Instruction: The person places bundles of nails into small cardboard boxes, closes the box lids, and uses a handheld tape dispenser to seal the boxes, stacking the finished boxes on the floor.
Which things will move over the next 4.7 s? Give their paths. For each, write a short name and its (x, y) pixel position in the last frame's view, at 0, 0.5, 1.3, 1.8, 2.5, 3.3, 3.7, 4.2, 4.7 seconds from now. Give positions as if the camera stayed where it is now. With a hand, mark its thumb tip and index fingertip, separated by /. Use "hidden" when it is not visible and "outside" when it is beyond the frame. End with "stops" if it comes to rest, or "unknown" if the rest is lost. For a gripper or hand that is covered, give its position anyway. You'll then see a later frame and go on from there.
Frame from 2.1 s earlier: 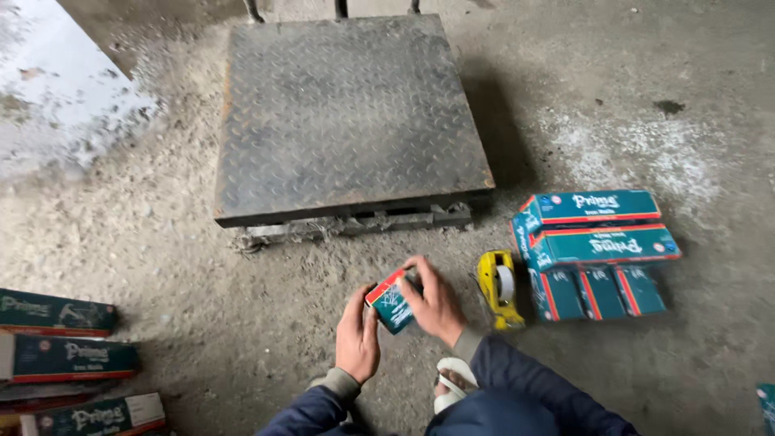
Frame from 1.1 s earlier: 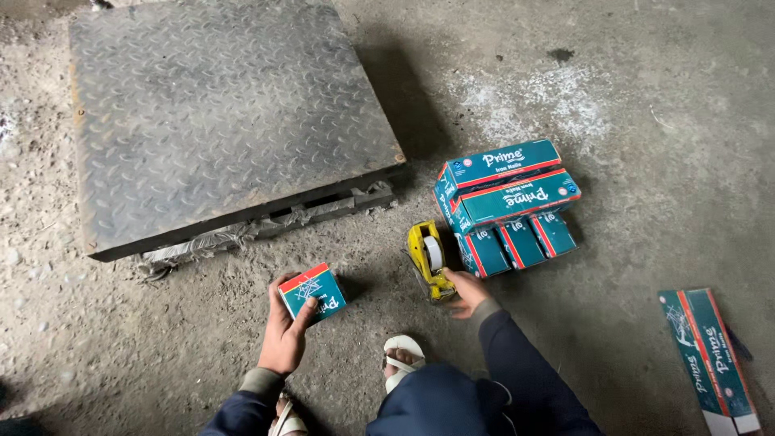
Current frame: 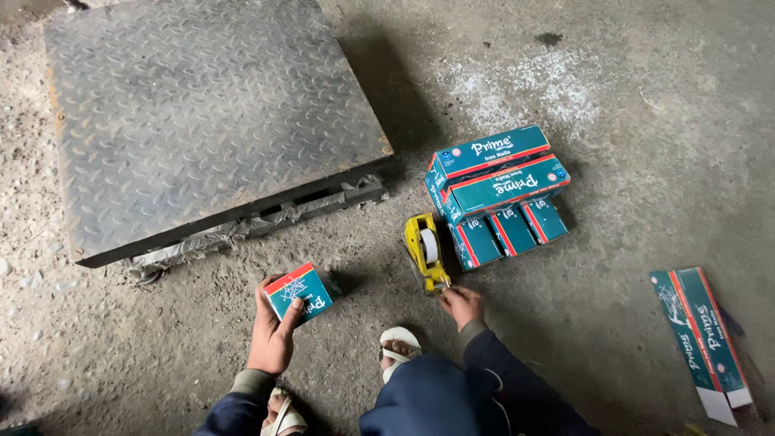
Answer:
teal Prime nail box: (299, 294) (299, 295) (271, 311) (261, 315) (271, 317) (314, 310) (484, 266) (535, 224) (533, 229)
left hand: (297, 301)/(282, 280) (297, 300)/(285, 281) (300, 298)/(283, 278) (300, 298)/(284, 276) (301, 305)/(282, 279) (232, 310)/(236, 294) (250, 308)/(248, 297) (269, 316)/(255, 303) (278, 323)/(259, 309)
right hand: (443, 289)/(442, 287) (442, 289)/(441, 290) (362, 267)/(362, 270) (287, 275)/(290, 269) (301, 308)/(297, 277) (330, 337)/(321, 282) (488, 278)/(474, 227) (525, 235)/(498, 210) (522, 239)/(498, 216)

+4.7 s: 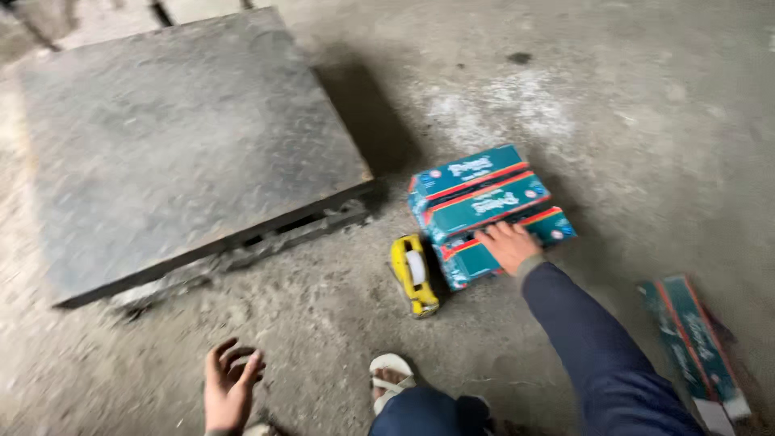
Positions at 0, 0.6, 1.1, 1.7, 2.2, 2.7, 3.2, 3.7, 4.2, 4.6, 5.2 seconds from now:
teal Prime nail box: outside outside outside outside (272, 360) (262, 360) (264, 363) (270, 354) (275, 362) (280, 358) (279, 357)
left hand: (258, 356)/(238, 342) outside unknown
right hand: (502, 254)/(477, 233) (438, 334)/(435, 315) (414, 368)/(411, 332) (393, 354)/(385, 331) (314, 367)/(308, 309) (308, 352)/(287, 345) (302, 355)/(295, 345) (288, 334)/(303, 306) (284, 349)/(290, 322) (288, 333)/(298, 309) (303, 335)/(289, 317)

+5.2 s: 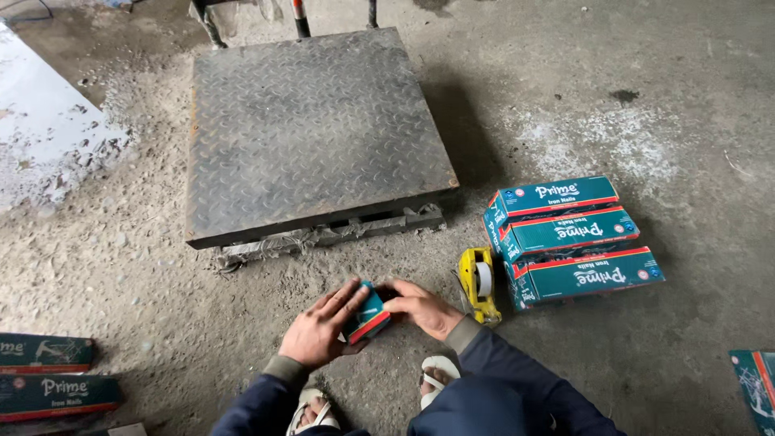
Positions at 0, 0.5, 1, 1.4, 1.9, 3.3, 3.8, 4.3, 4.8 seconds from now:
teal Prime nail box: (366, 312) (369, 296) (368, 289) (372, 306) (361, 299) stops
left hand: (368, 341)/(365, 288) (386, 328)/(354, 253) (391, 314)/(347, 287) (381, 317)/(344, 283) (358, 303)/(348, 280) (356, 303)/(346, 284) (357, 301)/(347, 282) stops
right hand: (382, 304)/(370, 289) (364, 302)/(386, 262) (368, 278)/(378, 269) (362, 277)/(355, 285) (472, 267)/(472, 274) (486, 325)/(485, 324) (483, 320)/(483, 324) (479, 327)/(494, 332) (374, 279)/(372, 274)

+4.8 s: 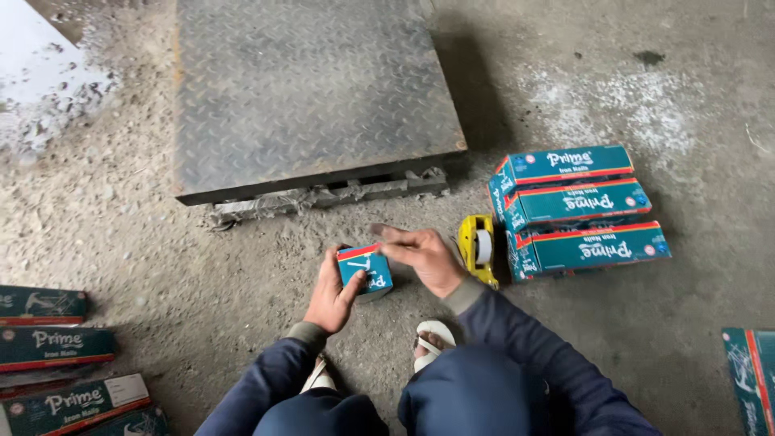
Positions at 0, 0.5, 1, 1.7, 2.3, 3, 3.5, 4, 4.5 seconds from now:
right hand: (379, 249)/(376, 243) (363, 246)/(395, 207) (367, 274)/(365, 247) (496, 280)/(496, 281) (485, 267)/(483, 269) (496, 299)/(497, 300) (493, 298)/(493, 300) (497, 317)/(500, 321) (385, 248)/(380, 241)

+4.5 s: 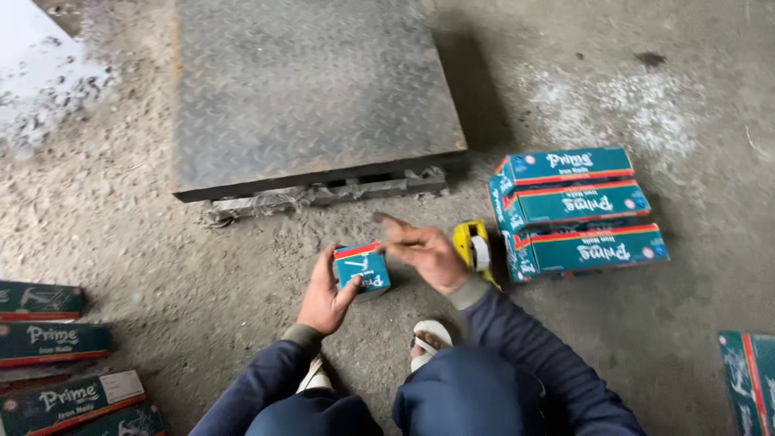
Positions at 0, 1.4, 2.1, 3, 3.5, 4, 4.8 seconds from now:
teal Prime nail box: (362, 269) (364, 271) (373, 261) (543, 189) (541, 189) (549, 208) (549, 208)
teal Prime nail box: (125, 423) (125, 423) (125, 423) (125, 423) (125, 423) (125, 423) outside
left hand: (358, 276)/(341, 246) (371, 303)/(339, 249) (363, 284)/(339, 219) (339, 292)/(328, 259) (333, 302)/(319, 266) (262, 328)/(241, 335) outside
right hand: (382, 248)/(377, 241) (356, 289)/(356, 264) (396, 319)/(412, 247) (523, 217)/(575, 194) (521, 220)/(573, 195) (493, 242)/(517, 215) (469, 319)/(466, 296)

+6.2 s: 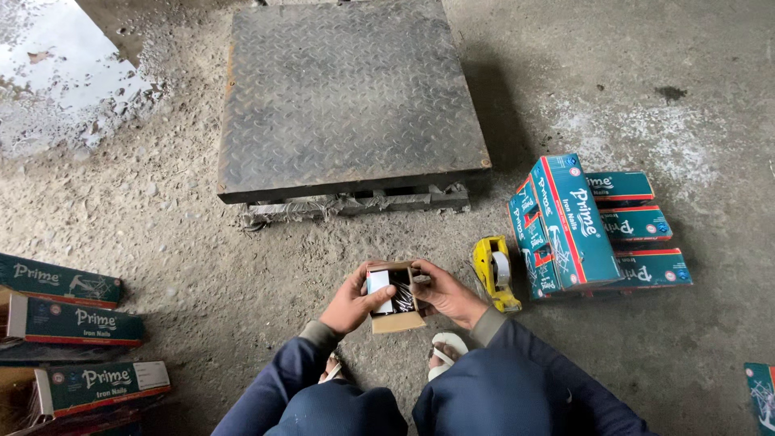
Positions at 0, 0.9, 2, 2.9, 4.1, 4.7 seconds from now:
teal Prime nail box: (392, 294) (395, 290) (395, 290) (391, 294) (396, 254) (396, 279)
left hand: (396, 292)/(392, 265) (397, 289)/(389, 260) (387, 289)/(393, 280) (386, 286)/(391, 271) (401, 280)/(404, 238) (385, 271)/(382, 256)
right hand: (402, 286)/(402, 267) (403, 295)/(408, 263) (393, 307)/(402, 263) (400, 292)/(402, 267) (403, 258)/(406, 239) (396, 248)/(389, 254)

